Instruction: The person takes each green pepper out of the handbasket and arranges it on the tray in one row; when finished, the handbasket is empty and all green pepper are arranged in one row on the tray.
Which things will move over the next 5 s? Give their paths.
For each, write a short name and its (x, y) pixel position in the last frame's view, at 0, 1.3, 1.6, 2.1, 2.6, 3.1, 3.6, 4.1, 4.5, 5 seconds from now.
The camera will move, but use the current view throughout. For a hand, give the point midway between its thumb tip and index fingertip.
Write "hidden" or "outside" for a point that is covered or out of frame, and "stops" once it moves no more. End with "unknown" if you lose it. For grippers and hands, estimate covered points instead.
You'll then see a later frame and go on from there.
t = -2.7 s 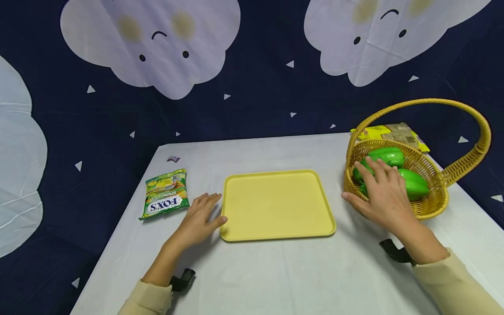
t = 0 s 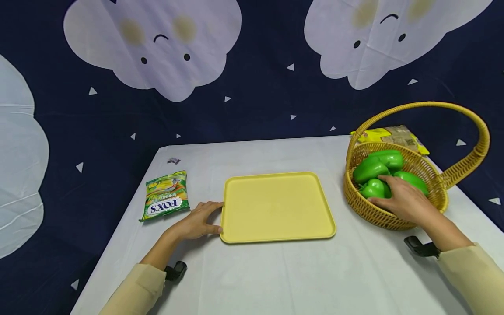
green bell pepper: (376, 190) (369, 177) (351, 180) (324, 185) (299, 192) (277, 201) (263, 206) (253, 208) (246, 209) (237, 209)
right hand: (375, 186) (375, 173) (357, 176) (329, 181) (306, 189) (283, 199) (270, 205) (259, 208) (252, 208) (243, 208)

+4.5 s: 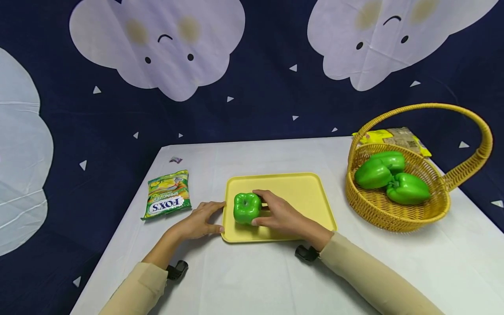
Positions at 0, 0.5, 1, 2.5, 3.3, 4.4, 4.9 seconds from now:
green bell pepper: (247, 208) (238, 209) (234, 208) stops
right hand: (253, 207) (245, 208) (239, 206) (259, 196) (323, 172) (376, 151) (378, 151)

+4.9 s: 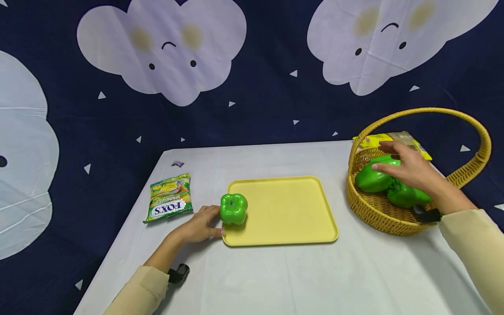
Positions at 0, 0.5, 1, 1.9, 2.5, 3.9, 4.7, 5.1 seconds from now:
green bell pepper: (373, 179) (373, 179) (373, 179) (373, 178) (372, 177) (378, 166) (348, 181) (323, 189)
right hand: (378, 155) (377, 158) (376, 164) (374, 170) (373, 170) (380, 158) (345, 177) (320, 185)

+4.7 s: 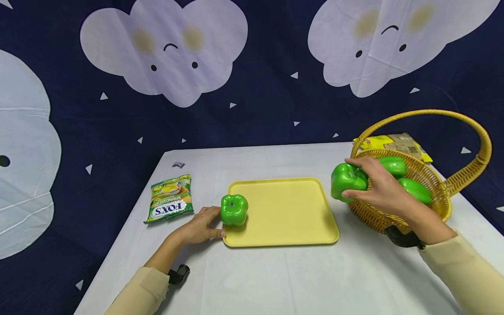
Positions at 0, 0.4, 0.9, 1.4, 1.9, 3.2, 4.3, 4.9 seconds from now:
green bell pepper: (349, 182) (324, 190) (299, 195) (282, 201) (271, 205) (262, 210) stops
right hand: (346, 178) (320, 186) (295, 194) (277, 200) (266, 204) (256, 208) (277, 196) (310, 184)

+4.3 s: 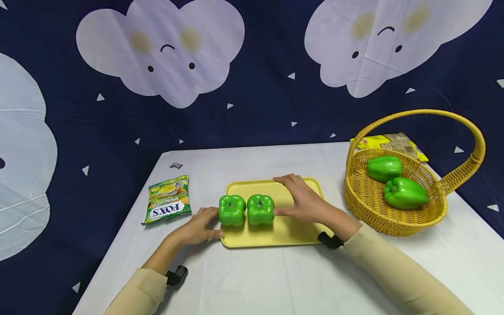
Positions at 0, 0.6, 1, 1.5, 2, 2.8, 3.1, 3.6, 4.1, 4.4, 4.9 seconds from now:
right hand: (275, 196) (307, 184) (328, 177) (357, 172) (375, 162) (378, 159) (381, 166) (383, 175) (387, 182) (389, 185) (391, 187)

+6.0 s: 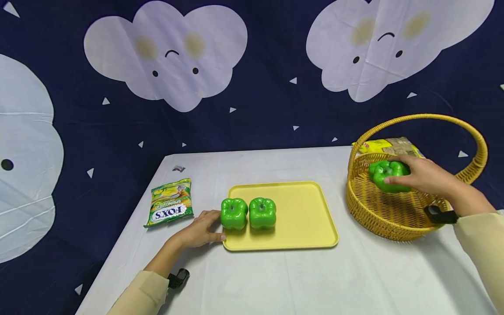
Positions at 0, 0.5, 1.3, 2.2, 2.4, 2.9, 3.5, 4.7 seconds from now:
green bell pepper: (392, 177) (386, 171) (356, 179) (315, 199) (309, 202) (297, 207) (292, 209) (290, 209)
right hand: (388, 170) (384, 165) (356, 177) (317, 195) (311, 198) (299, 204) (293, 205) (294, 205)

